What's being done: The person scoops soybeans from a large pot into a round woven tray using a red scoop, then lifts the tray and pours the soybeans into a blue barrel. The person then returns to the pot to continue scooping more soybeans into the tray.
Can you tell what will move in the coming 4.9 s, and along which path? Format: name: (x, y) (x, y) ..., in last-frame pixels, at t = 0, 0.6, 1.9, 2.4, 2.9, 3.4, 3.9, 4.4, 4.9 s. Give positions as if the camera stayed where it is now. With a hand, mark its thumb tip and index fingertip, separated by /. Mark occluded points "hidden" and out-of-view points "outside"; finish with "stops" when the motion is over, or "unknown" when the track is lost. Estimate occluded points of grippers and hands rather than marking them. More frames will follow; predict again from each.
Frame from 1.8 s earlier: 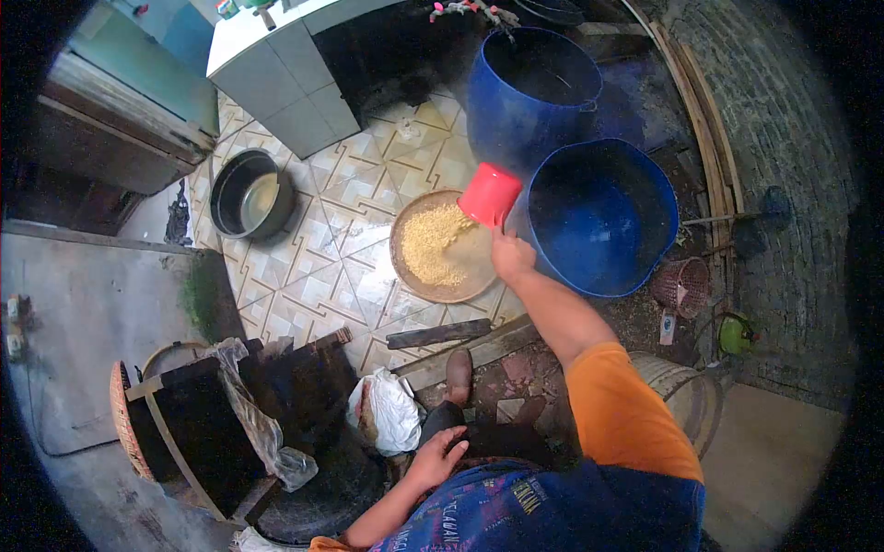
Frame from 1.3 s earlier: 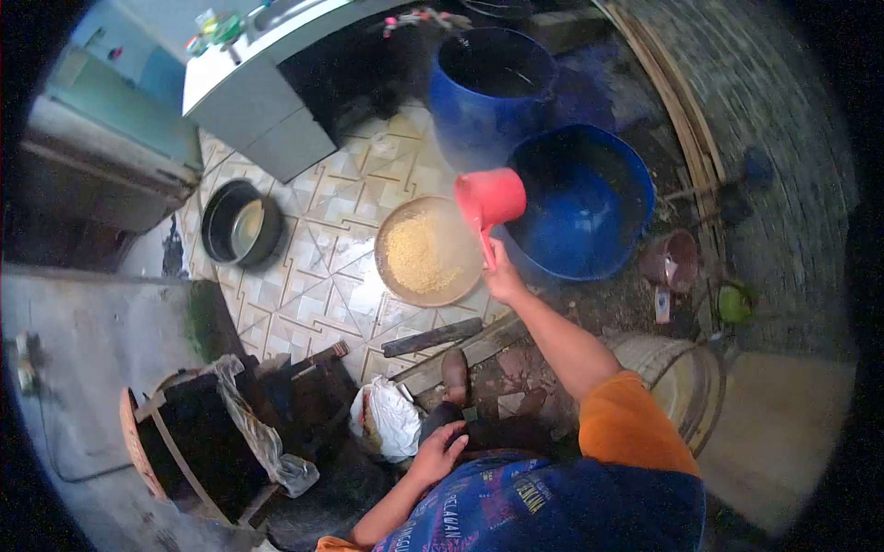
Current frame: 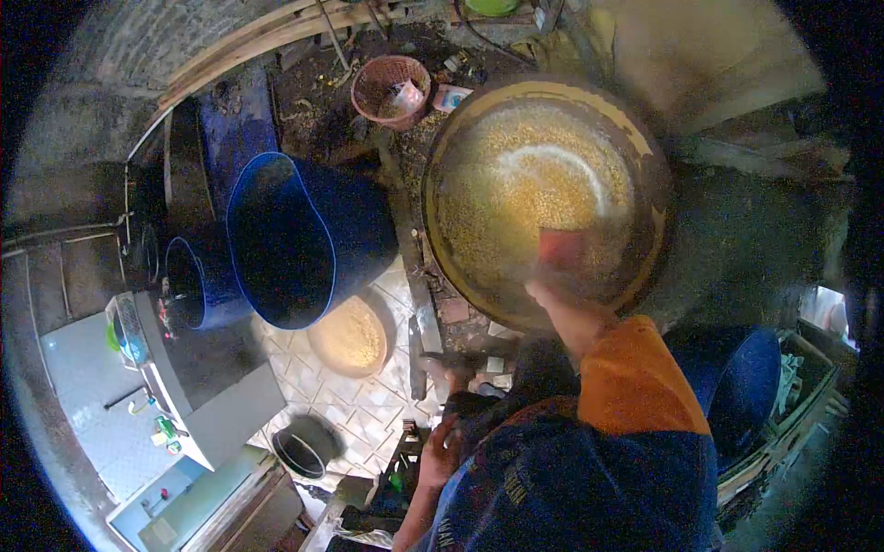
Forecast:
red plastic scoop: (559, 250) (480, 234) (494, 271) (328, 362) (284, 403) (266, 381) (237, 384) (235, 376) (552, 227)
left hand: (459, 430)/(454, 416) (459, 430)/(455, 416) (438, 441)/(431, 422) (392, 466)/(389, 450) (363, 495)/(362, 484) (366, 492)/(367, 482) (358, 490)/(359, 480) (363, 479)/(363, 467) (416, 442)/(414, 427)
right hand: (532, 270)/(536, 270) (502, 268)/(503, 270) (542, 318)/(539, 304) (378, 390)/(373, 375) (298, 407)/(298, 404) (282, 391)/(283, 385) (262, 387)/(256, 381) (279, 405)/(258, 389) (530, 256)/(539, 240)

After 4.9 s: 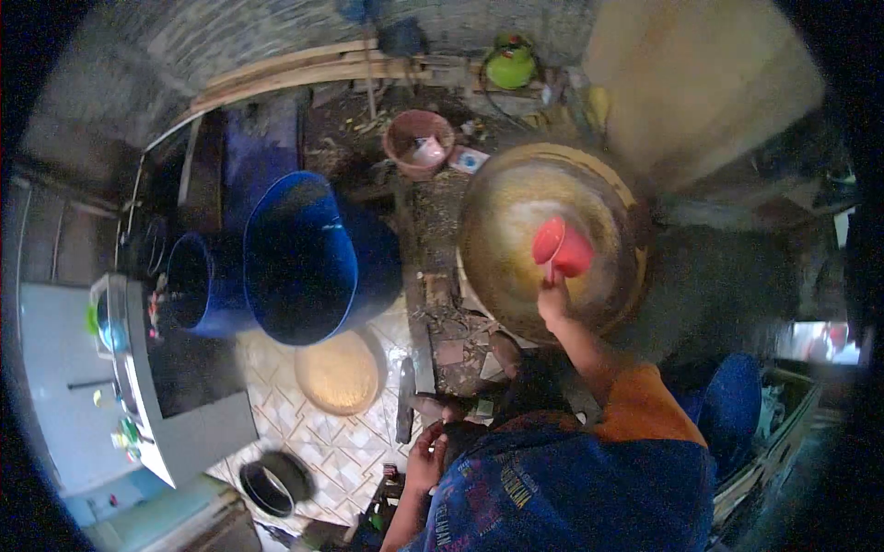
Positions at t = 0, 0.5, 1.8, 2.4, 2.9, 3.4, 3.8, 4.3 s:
red plastic scoop: (562, 250) (587, 233) (526, 249) (523, 251) (378, 345) (288, 408) (281, 382) (248, 389)
left hand: (444, 435)/(439, 424) (492, 418)/(487, 405) (486, 411)/(481, 402) (463, 425)/(455, 412) (407, 467)/(404, 452) (363, 507)/(359, 497) (356, 515)/(355, 506) (352, 510)/(351, 501)
right hand: (545, 273)/(552, 261) (555, 252)/(557, 244) (554, 285)/(553, 281) (555, 291)/(552, 282) (429, 371)/(423, 359) (306, 413)/(304, 409) (295, 397)/(295, 392) (271, 397)/(269, 390)

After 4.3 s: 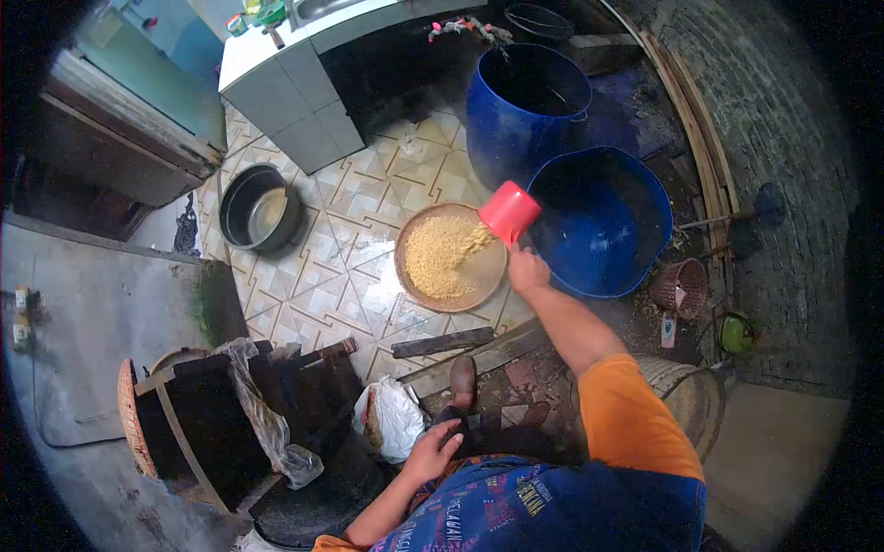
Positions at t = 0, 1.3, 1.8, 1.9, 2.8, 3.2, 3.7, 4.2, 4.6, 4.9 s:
red plastic scoop: (508, 214) (680, 441) (615, 456) (605, 444) (678, 428) (695, 442) (701, 434) (608, 335) (505, 275) (508, 257)
left hand: (459, 434)/(456, 419) (606, 471)/(601, 459) (608, 481)/(605, 470) (610, 482)/(609, 471) (618, 484)/(614, 472) (628, 485)/(628, 472) (606, 485)/(604, 470) (534, 461)/(530, 445) (464, 450)/(459, 435) (442, 445)/(437, 432)
right hand: (519, 255)/(518, 246) (658, 452)/(665, 446) (608, 449)/(605, 452) (595, 434)/(596, 436) (664, 456)/(664, 454) (678, 471)/(678, 466) (684, 472)/(687, 459) (620, 383)/(617, 368) (517, 300)/(517, 296) (493, 275)/(495, 272)

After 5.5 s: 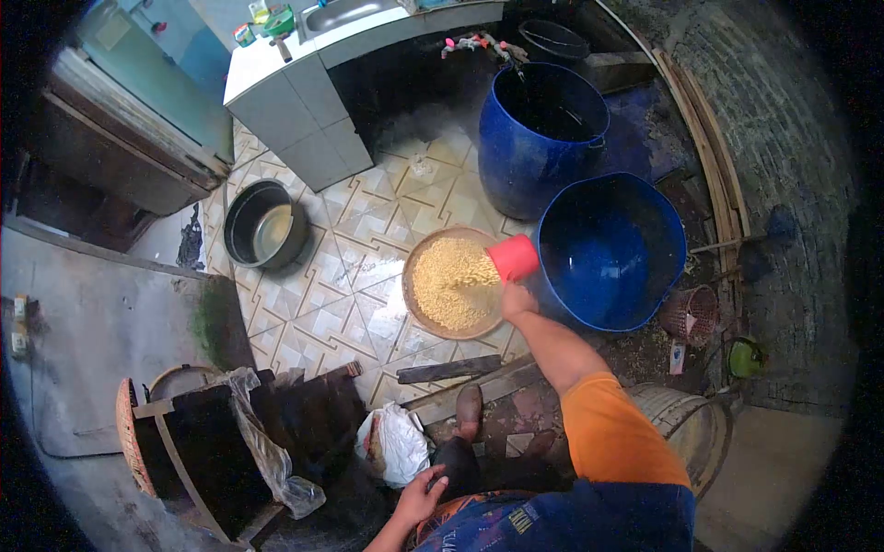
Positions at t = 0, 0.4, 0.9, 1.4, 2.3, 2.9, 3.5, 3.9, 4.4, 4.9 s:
red plastic scoop: (512, 259) (499, 247) (543, 252) (731, 421) (656, 456) (674, 437) (698, 466) (704, 461) (612, 374) (539, 292)
right hand: (512, 285)/(514, 282) (510, 290)/(512, 278) (536, 311)/(536, 286) (697, 445)/(708, 436) (649, 447)/(649, 447) (661, 454)/(660, 455) (680, 496)/(681, 492) (684, 502)/(688, 485) (622, 416)/(619, 402) (525, 310)/(522, 307)

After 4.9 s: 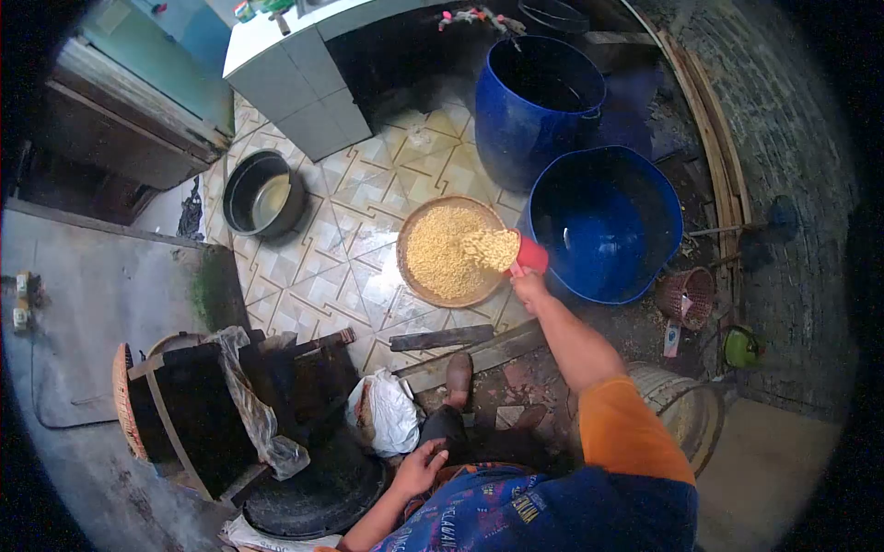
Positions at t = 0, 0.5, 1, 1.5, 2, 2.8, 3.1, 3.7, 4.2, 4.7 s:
red plastic scoop: (526, 255) (512, 217) (505, 197) (555, 235) (657, 312) (654, 462) (639, 474) (625, 431) (661, 419) (690, 454)
left hand: (445, 451)/(442, 437) (439, 441)/(436, 430) (322, 436)/(305, 374) unknown
right hand: (512, 272)/(509, 270) (512, 248)/(512, 244) (530, 259)/(527, 239) (558, 303)/(557, 275) (631, 379)/(645, 353) (634, 467)/(639, 462) (623, 470)/(626, 470) (613, 422)/(611, 423) (644, 442)/(644, 442) (670, 484)/(671, 477)

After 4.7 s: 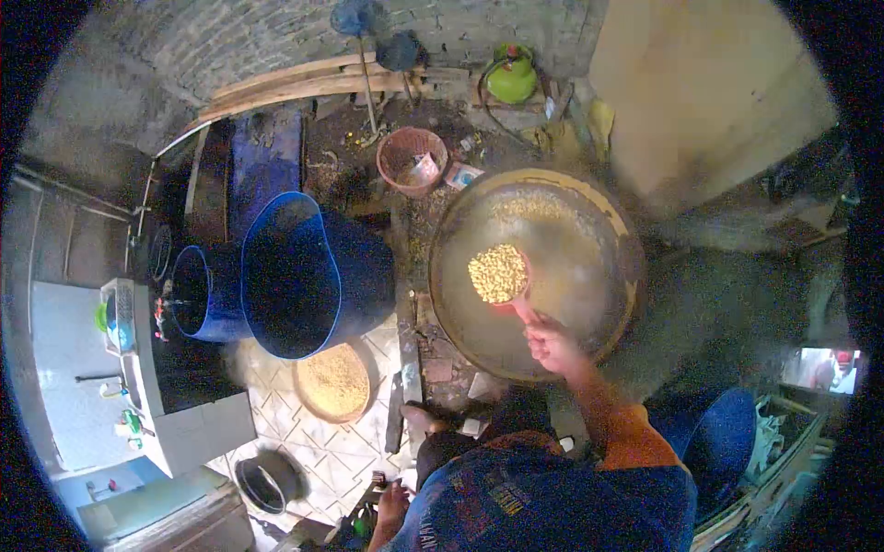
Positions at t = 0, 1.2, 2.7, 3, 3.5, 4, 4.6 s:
red plastic scoop: (501, 279) (279, 407) (267, 340) (505, 257) (567, 308) (497, 308) (485, 290)
left hand: (401, 483)/(403, 480) (395, 534)/(401, 529) (383, 514)/(391, 514) (383, 490)/(390, 486) (417, 487)/(416, 480) (423, 487)/(422, 483) (411, 479)/(414, 474)
right hand: (530, 325)/(528, 315) (293, 411)/(294, 409) (306, 398)/(297, 371) (496, 306)/(502, 288) (545, 331)/(549, 322) (478, 322)/(479, 324) (506, 327)/(505, 324)

